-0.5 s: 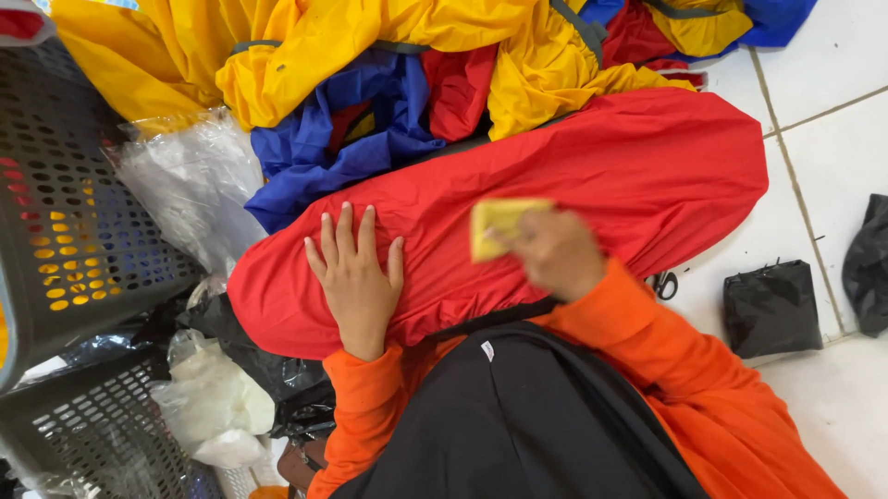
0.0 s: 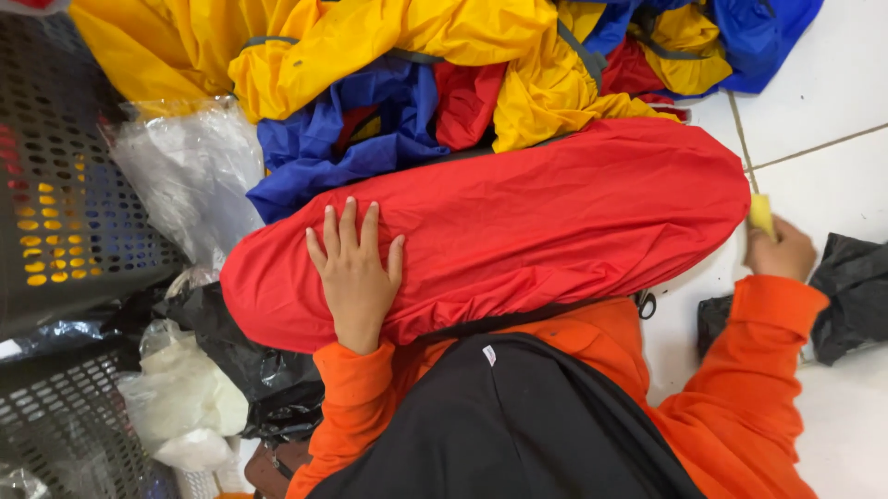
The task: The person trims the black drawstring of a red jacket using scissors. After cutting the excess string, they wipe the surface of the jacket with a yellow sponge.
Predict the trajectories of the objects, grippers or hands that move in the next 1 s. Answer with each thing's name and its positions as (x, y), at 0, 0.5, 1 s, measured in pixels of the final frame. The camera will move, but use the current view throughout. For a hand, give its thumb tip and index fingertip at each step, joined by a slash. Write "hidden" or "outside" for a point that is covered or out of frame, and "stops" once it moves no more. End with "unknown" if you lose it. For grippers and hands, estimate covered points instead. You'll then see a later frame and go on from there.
yellow sponge: (762, 216) (787, 177) (709, 161)
right hand: (761, 232)/(766, 212) (776, 196)/(793, 160) (720, 197)/(706, 169)

